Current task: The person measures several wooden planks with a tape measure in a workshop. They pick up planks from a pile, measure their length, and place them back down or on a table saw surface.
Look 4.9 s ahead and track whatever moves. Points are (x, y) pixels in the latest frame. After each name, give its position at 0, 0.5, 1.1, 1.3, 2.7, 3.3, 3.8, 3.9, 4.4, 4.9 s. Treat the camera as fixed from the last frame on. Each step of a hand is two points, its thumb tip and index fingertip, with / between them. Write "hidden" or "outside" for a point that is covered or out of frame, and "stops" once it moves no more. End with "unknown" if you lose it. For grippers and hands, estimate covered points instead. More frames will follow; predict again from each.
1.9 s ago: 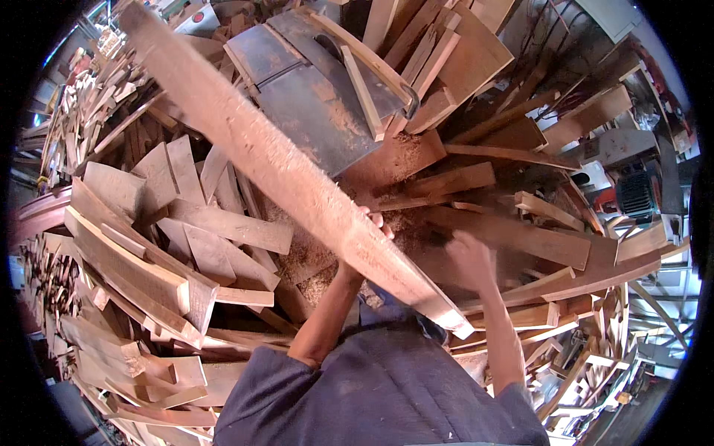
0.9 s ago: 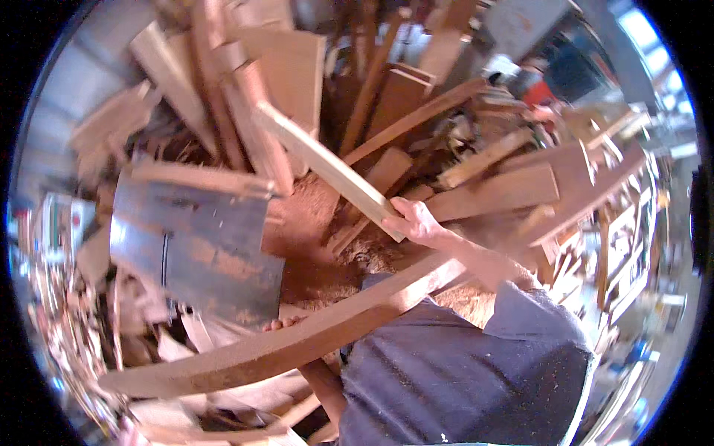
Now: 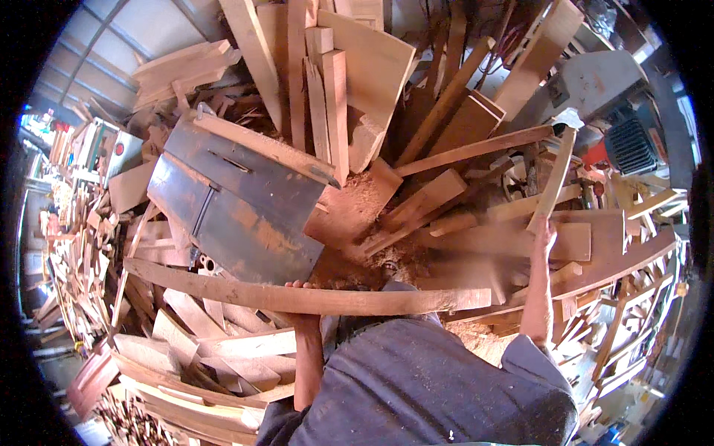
long wide wooden plank with knots: (301, 300) (296, 288) (279, 271) (294, 276) (304, 274) (278, 261) (254, 251) (252, 248) (241, 243) (228, 232)
left hand: (266, 304)/(287, 286) (266, 294)/(287, 277) (285, 272)/(298, 271) (300, 278)/(311, 271) (315, 270)/(285, 275) (277, 243)/(249, 252) (246, 230)/(222, 237) (242, 225)/(217, 232) (230, 219)/(207, 223) (215, 207)/(195, 211)
right hand: (542, 214)/(540, 217) (480, 248)/(485, 239) (453, 361)/(457, 333) (469, 357)/(473, 330) (452, 347)/(455, 326) (418, 335)/(420, 315) (380, 325)/(379, 302) (373, 322)/(372, 299) (352, 319)/(357, 298) (327, 306)/(322, 276)

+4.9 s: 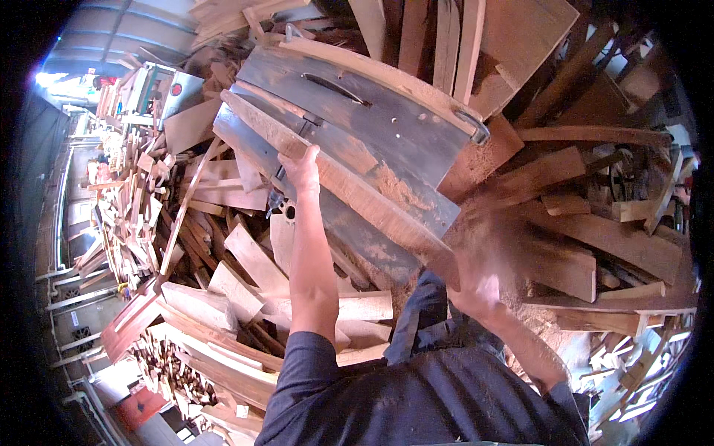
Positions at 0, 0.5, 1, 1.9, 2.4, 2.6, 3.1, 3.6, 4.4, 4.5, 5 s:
long wide wooden plank with knots: (337, 178) (313, 170) (306, 159) (258, 129) (247, 117) (239, 109) (244, 139) (311, 165) (320, 171) (315, 175) (201, 251)
left hand: (314, 144)/(283, 149) (287, 137)/(262, 152) (390, 236)/(372, 241) (398, 237)/(380, 241) (395, 241)/(379, 245) (398, 244)/(382, 248) (400, 238)/(382, 245) (367, 243)/(403, 215) (367, 227)/(404, 200) (349, 243)/(384, 208) (204, 296)/(202, 239)
right hand: (455, 283)/(458, 248) (430, 265)/(412, 239) (395, 219)/(372, 188) (327, 152)/(304, 125) (289, 129)/(269, 105) (275, 118)/(256, 97) (305, 172)/(297, 135) (449, 228)/(432, 216) (448, 209)/(425, 220) (445, 211)/(426, 222) (222, 221)/(268, 221)

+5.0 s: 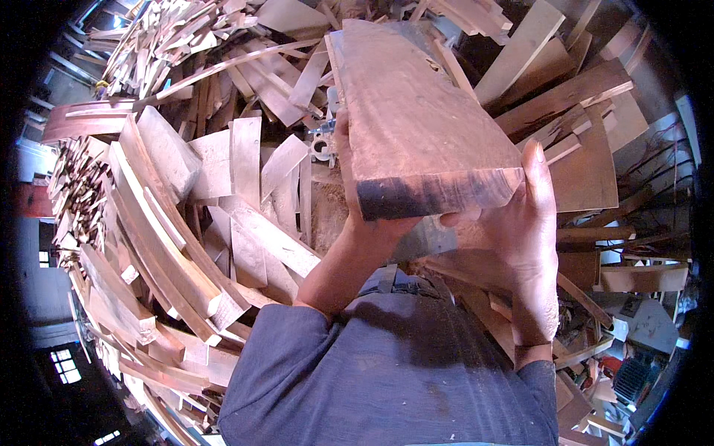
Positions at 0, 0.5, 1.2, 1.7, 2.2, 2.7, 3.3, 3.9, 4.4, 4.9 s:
long wide wooden plank with knots: (407, 106) (392, 117) (400, 154) (422, 198) (429, 249) (426, 243) (417, 215) (412, 190) (408, 165) (400, 132)
left hand: (331, 130)/(382, 97) (338, 133)/(389, 118) (400, 243)/(413, 249) (421, 189)/(398, 184) (443, 251)/(415, 234) (440, 239)/(414, 225) (431, 198)/(399, 183) (415, 153)/(391, 143) (405, 119)/(381, 109) (394, 87)/(373, 80)
right hand: (539, 140)/(460, 142) (486, 140)/(460, 136) (429, 222)/(443, 187) (446, 330)/(461, 300) (444, 384)/(457, 365) (444, 379)/(456, 361) (439, 355)/(453, 331) (431, 318)/(444, 289) (426, 284)/(436, 251) (420, 233)/(430, 197)

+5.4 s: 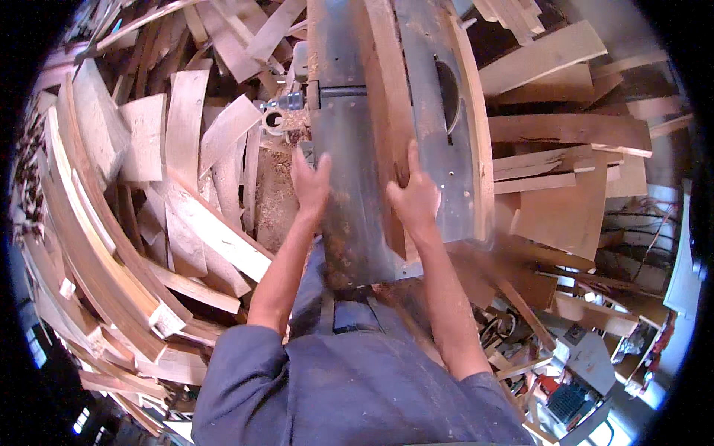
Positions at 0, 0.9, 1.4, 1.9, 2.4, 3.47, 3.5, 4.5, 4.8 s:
long wide wooden plank with knots: (388, 95) (400, 33) (397, 1) (392, 79) (359, 141) (403, 167) (411, 175) (349, 206) (353, 203)
left hand: (329, 156)/(307, 147) (345, 198)/(322, 193) (351, 204)/(324, 197) (338, 198)/(317, 191) (302, 233)/(357, 223) (416, 274)/(405, 264) (412, 264)/(403, 256) (355, 251)/(344, 264) (358, 258)/(348, 271)
right hand: (396, 184)/(417, 142) (385, 55)/(402, 21) (383, 20)/outside (379, 112)/(404, 83) (374, 216)/(383, 182) (446, 350)/(464, 322) (449, 354)/(466, 326) (483, 304)/(472, 300) (448, 333)/(448, 334)

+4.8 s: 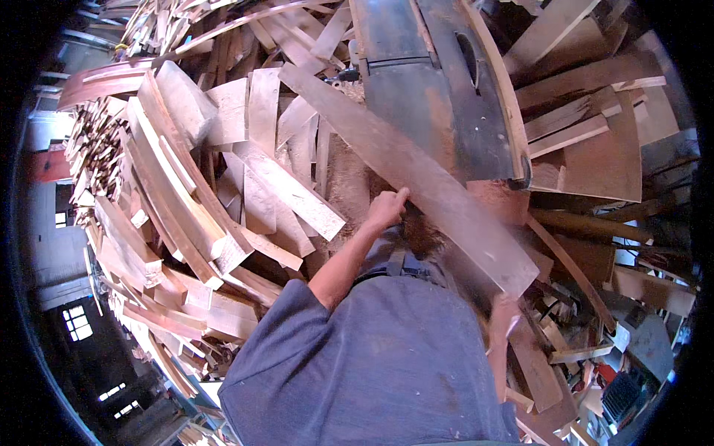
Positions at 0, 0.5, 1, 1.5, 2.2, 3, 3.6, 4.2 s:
long wide wooden plank with knots: (415, 175) (427, 192) (431, 198) (436, 198) (406, 172) stops
yellow tape measure: hidden hidden hidden hidden (505, 273) (470, 249) (481, 255) (469, 226)
left hand: (409, 191)/(401, 210) (438, 240)/(429, 234) (435, 248)/(431, 237) (448, 249)/(445, 239) (491, 257)/(493, 263) (462, 236)/(456, 231) (296, 77)/(299, 78) (376, 155)/(350, 145)
right hand: (501, 297)/(501, 300) (434, 302)/(433, 301) (426, 289)/(426, 287) (417, 336)/(421, 334) (502, 290)/(509, 271) (464, 263)/(468, 234) (479, 285)/(484, 250) (459, 237)/(468, 209)

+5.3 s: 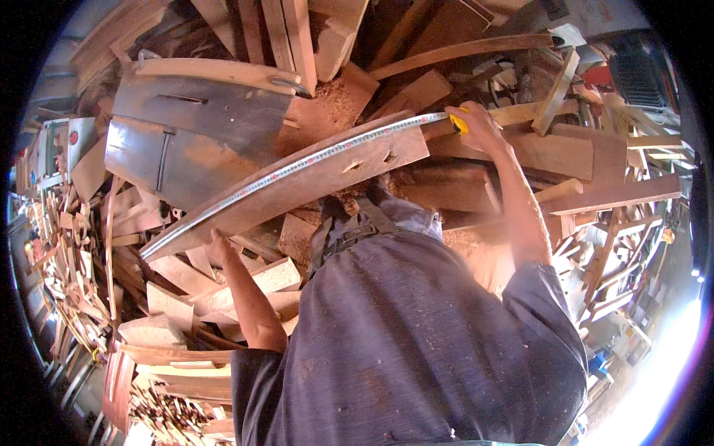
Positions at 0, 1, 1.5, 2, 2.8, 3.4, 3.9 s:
long wide wooden plank with knots: (292, 186) (249, 198) (252, 199) (270, 190) (295, 191) (378, 182) hidden
yellow tape measure: (459, 123) (365, 180) (413, 180) (421, 219) (433, 268) (431, 268) (482, 340)
left hand: (213, 229)/(207, 228) (199, 272)/(203, 263) (241, 204)/(227, 208) (244, 199)/(229, 199) (342, 186)/(335, 160) (427, 250)/(425, 247) (511, 320)/(514, 317)
right hand: (467, 132)/(449, 108) (390, 186)/(360, 168) (417, 200)/(403, 166) (408, 229)/(410, 207) (431, 259)/(426, 249) (442, 274)/(442, 252) (480, 342)/(484, 328)

